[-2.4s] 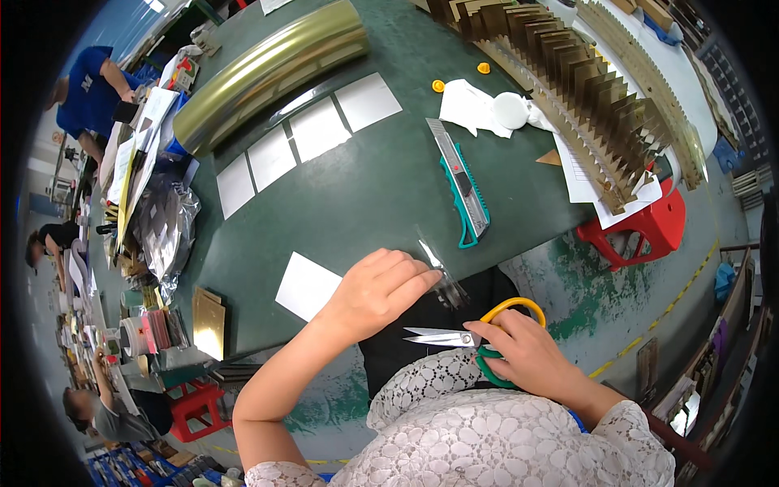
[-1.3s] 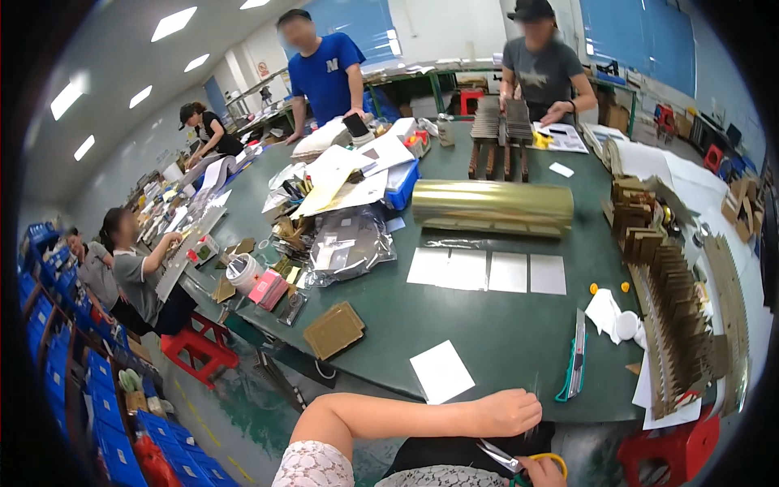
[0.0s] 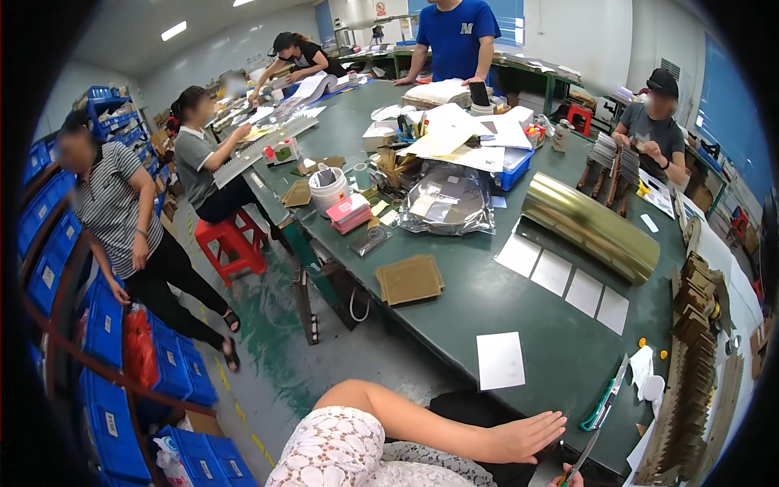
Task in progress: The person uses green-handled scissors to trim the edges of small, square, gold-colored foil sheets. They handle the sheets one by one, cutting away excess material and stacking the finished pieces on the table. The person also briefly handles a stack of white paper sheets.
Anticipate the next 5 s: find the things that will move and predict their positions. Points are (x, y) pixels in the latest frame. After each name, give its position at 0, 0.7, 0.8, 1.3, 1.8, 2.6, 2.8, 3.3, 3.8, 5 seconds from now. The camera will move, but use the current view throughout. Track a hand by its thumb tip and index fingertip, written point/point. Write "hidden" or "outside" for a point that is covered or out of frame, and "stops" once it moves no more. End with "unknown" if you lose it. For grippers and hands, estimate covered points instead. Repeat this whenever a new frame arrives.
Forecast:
scissors with green and yellow handles: (575, 469) (573, 469) (573, 468) (561, 461) (559, 461) (547, 456) (547, 461) (540, 458) (534, 454) (560, 451)
gold foil sheet with white back: (500, 360) (500, 360) (500, 360) (500, 360) (500, 360) (500, 360) (500, 360) (500, 362) (491, 373) (529, 443)
left hand: (534, 461)/(560, 427) (543, 433)/(555, 422) (544, 430)/(549, 423) (456, 438)/(464, 420) (476, 418)/(468, 403) (477, 461)/(485, 448) (481, 463)/(493, 448) (476, 403)/(500, 365) (466, 389)/(494, 374) (525, 440)/(537, 425)
right hand: (547, 484)/(569, 465) (550, 479)/(568, 460) (552, 477)/(567, 458) (548, 474)/(554, 454) (548, 468)/(551, 450) (539, 469)/(539, 446) (548, 473)/(536, 450) (537, 468)/(529, 448) (528, 464)/(524, 443) (537, 457)/(551, 439)

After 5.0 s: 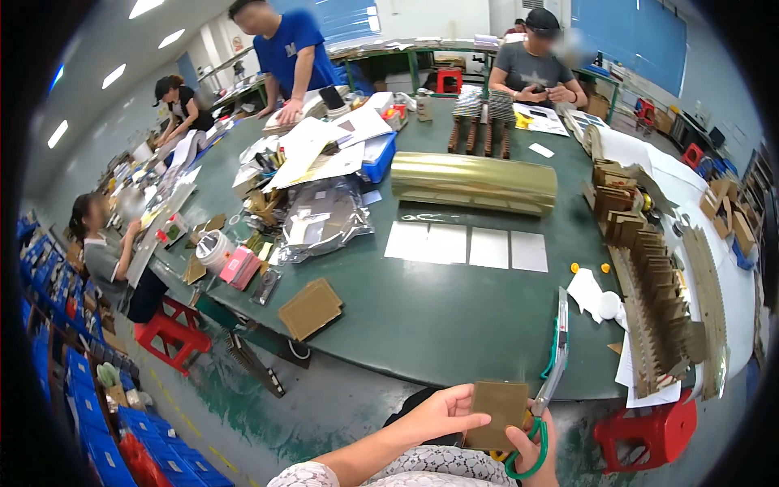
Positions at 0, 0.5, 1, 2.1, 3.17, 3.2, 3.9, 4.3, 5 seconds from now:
scissors with green and yellow handles: (537, 410) (534, 420) (540, 416) (524, 443) (525, 443) (525, 443) (525, 442) (524, 443) (527, 426)
gold foil sheet with white back: (499, 415) (493, 427) (497, 423) (479, 379) (482, 388) (482, 388) (483, 388) (483, 389) (475, 418)
left hand: (488, 417)/(497, 396) (453, 355)/(467, 353) (483, 419)/(496, 406) (473, 376)/(478, 361) (479, 385)/(481, 374) (479, 386)/(481, 374) (479, 387)/(482, 374) (480, 386)/(482, 374) (472, 415)/(483, 400)
right hand: (513, 426)/(523, 401) (507, 438)/(519, 413) (518, 431)/(521, 409) (497, 476)/(510, 438) (500, 470)/(510, 433) (499, 471)/(510, 433) (498, 470)/(510, 432) (498, 468)/(508, 436) (518, 435)/(509, 429)

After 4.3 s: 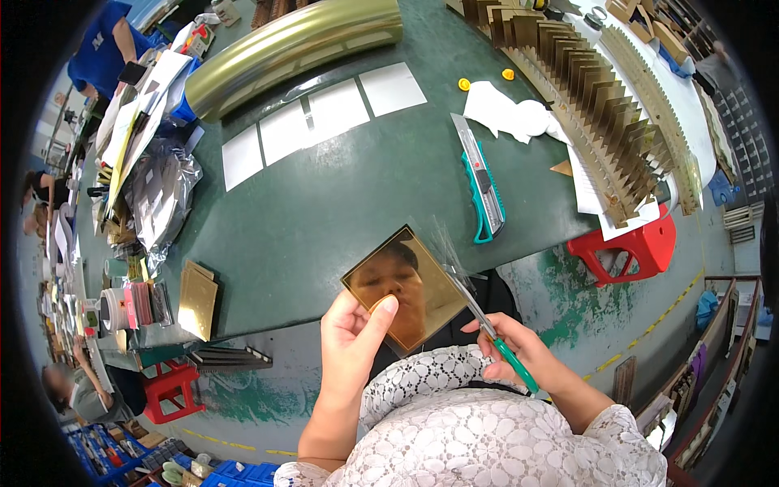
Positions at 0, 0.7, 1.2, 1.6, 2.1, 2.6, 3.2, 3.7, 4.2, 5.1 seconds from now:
scissors with green and yellow handles: (492, 332) (485, 308) (511, 283) (503, 286) (482, 333) (482, 331) (483, 331) (481, 320) (490, 310) (479, 337)
gold foil sheet with white back: (405, 289) (419, 322) (443, 345) (409, 301) (379, 289) (385, 293) (390, 294) (404, 296) (426, 354) (373, 283)
left hand: (392, 299)/(388, 280) (407, 332)/(412, 303) (412, 328)/(429, 291) (389, 307)/(397, 283) (364, 301)/(366, 279) (372, 304)/(374, 282) (377, 304)/(378, 285) (392, 302)/(396, 285) (417, 350)/(427, 328) (366, 300)/(360, 274)
right hand: (476, 378)/(468, 330) (479, 325)/(467, 318) (482, 327)/(483, 278) (473, 322)/(472, 274) (465, 385)/(455, 322) (465, 381)/(456, 318) (464, 379)/(458, 319) (466, 365)/(462, 320) (474, 339)/(466, 310) (465, 385)/(455, 328)

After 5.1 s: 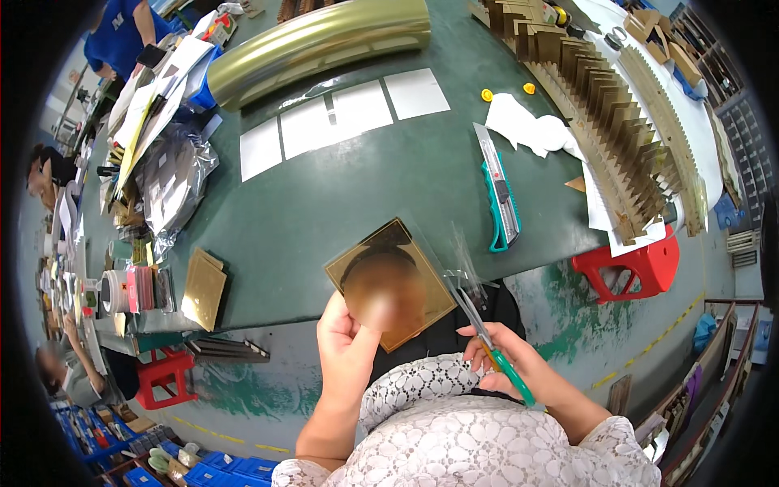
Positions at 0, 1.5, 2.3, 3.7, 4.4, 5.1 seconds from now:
scissors with green and yellow handles: (488, 343) (487, 315) (511, 297) (499, 338) (500, 312) (561, 212)
gold foil sheet with white back: (391, 284) (438, 321) (430, 317) (408, 294) (418, 308) (421, 309)
left hand: (382, 300)/(378, 273) (429, 327)/(432, 310) (400, 332)/(408, 305) (389, 308)/(392, 288) (398, 316)/(407, 300) (416, 312)/(409, 295)
right hand: (471, 390)/(464, 334) (475, 335)/(468, 324) (477, 335)/(482, 289) (476, 380)/(478, 332) (495, 330)/(481, 317) (574, 231)/(579, 204)

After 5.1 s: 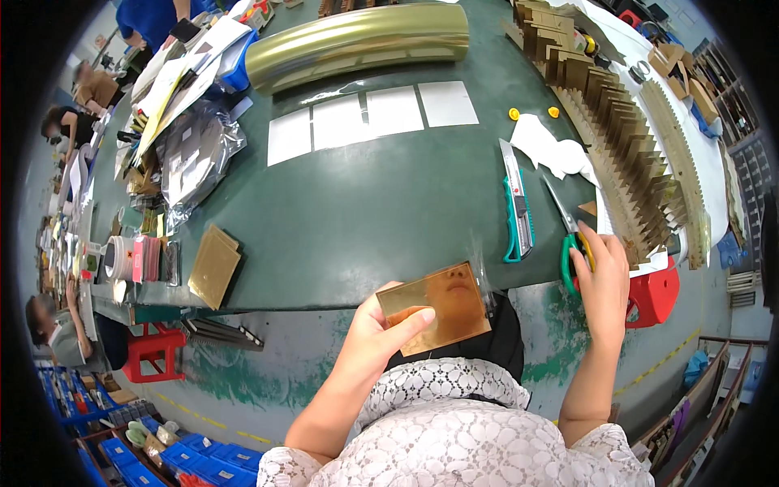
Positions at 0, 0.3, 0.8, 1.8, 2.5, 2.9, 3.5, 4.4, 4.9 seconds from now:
gold foil sheet with white back: (433, 309) (445, 311) (441, 312) (447, 336) (442, 338) (434, 335) (428, 336) (219, 265) (213, 267)
left hand: (428, 311)/(422, 295) (443, 319)/(435, 297) (445, 331)/(424, 288) (454, 339)/(447, 334) (432, 311)/(441, 322) (439, 327)/(429, 324) (414, 316)/(416, 303) (242, 280)/(200, 240) (399, 303)/(408, 260)
right hand: (582, 251)/(589, 225) (510, 289)/(515, 267) (478, 323)/(475, 300) (483, 343)/(476, 324) (478, 343)/(472, 324) (469, 344)/(463, 324) (467, 335)/(457, 315) (416, 325)/(403, 313) (530, 279)/(525, 267)

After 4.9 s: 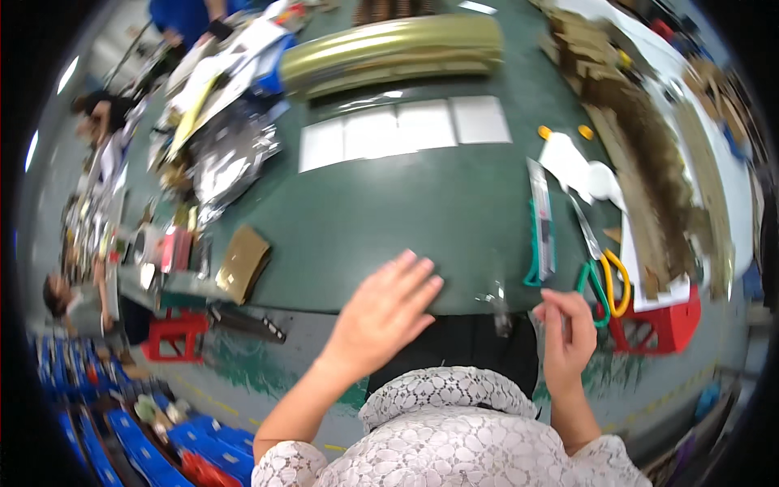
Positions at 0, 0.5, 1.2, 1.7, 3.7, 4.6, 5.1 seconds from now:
clear film offcut strips: (499, 302) (499, 296) (492, 278) (495, 313) hidden hidden hidden
left hand: (421, 316)/(434, 277) (489, 320)/(507, 306) (455, 252)/(468, 255) (482, 295)/(497, 289) (464, 280)/(464, 272) (450, 293)/(433, 275) (450, 286)/(441, 266)
right hand: (549, 307)/(546, 295) (569, 294)/(568, 280) (544, 301)/(545, 284) (497, 316)/(497, 305) unknown

